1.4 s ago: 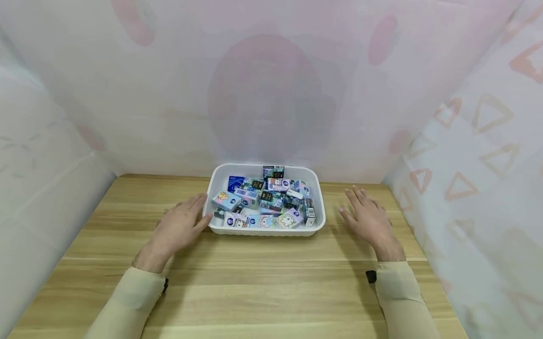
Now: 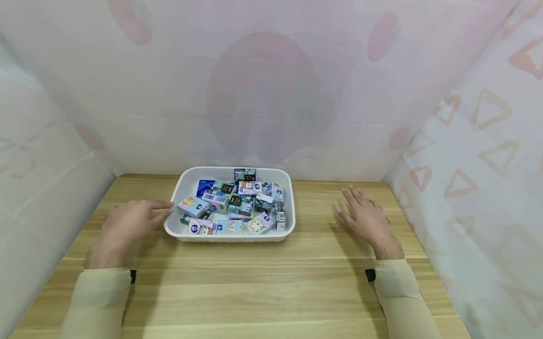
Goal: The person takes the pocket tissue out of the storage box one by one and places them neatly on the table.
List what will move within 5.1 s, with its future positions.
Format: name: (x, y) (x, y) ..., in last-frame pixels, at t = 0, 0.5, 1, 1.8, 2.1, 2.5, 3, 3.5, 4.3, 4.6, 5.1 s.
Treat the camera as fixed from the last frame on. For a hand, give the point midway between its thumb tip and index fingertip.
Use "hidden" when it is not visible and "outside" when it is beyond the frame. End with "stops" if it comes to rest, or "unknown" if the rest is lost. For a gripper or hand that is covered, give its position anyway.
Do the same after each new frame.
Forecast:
dark blue-green floral tissue pack: (264, 202) (264, 202) (264, 202) (264, 202) (264, 202) (264, 202) (264, 202) (260, 204) (267, 199) (272, 192) (285, 182)
left hand: (166, 208) (165, 207) (170, 196) stops

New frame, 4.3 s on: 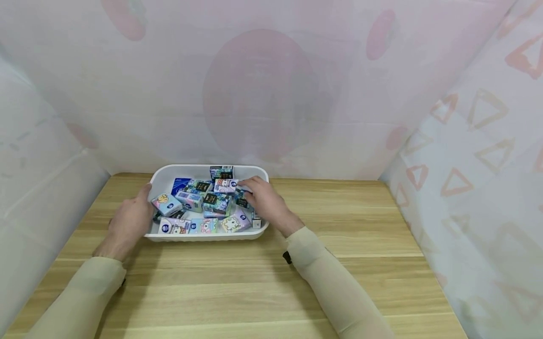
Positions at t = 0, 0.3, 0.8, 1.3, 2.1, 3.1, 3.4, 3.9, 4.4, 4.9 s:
dark blue-green floral tissue pack: (242, 197) (247, 190) (259, 179) (277, 170) (284, 180) stops
right hand: (234, 189) (242, 182) (261, 172) (278, 168) (284, 177) (273, 170) (259, 171) (234, 181) (215, 191) (211, 202)

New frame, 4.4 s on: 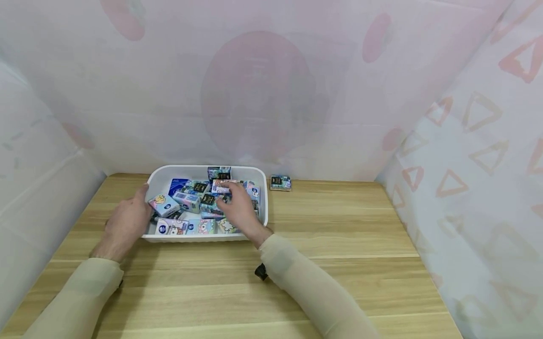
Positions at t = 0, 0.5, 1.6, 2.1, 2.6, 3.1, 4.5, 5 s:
dark blue-green floral tissue pack: (212, 203) (213, 204) (222, 196) (241, 190) (245, 189) (250, 188) (303, 180) (306, 183)
right hand: (212, 192) (208, 203) (219, 198) (237, 191) (240, 192) (247, 190) (296, 181) (300, 184)

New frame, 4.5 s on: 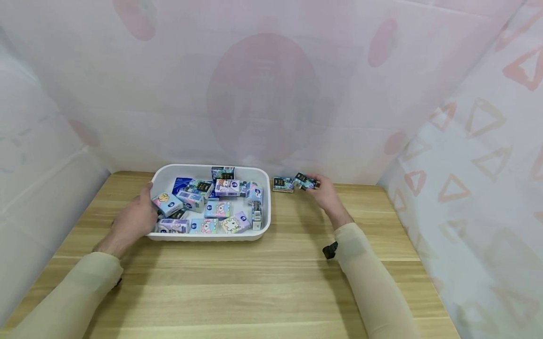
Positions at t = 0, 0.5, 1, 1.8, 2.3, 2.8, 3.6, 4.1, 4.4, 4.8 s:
right hand: (299, 183) (303, 185) (302, 186) (301, 187) (290, 180) (291, 189) (271, 186) (254, 198) (248, 206) (246, 209)

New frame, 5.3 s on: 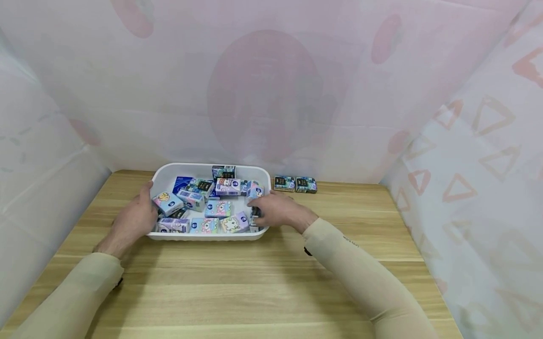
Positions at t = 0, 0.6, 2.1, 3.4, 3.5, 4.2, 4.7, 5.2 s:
dark blue-green floral tissue pack: (255, 218) (252, 217) (252, 205) (302, 178) (307, 179) (327, 180) stops
right hand: (244, 213) (236, 219) (246, 198) (300, 172) (304, 172) (323, 174) (324, 179) (322, 182)

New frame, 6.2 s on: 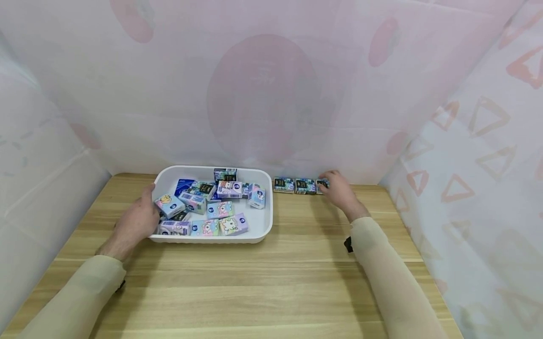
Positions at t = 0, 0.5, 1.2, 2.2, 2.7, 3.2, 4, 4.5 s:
lilac cartoon tissue pack: (233, 224) (233, 224) (233, 224) (233, 225) (233, 224) (234, 225) (249, 207) (272, 193)
right hand: (311, 183) (281, 185) (246, 203) (226, 224) (229, 226) (229, 225) (245, 207) (268, 193)

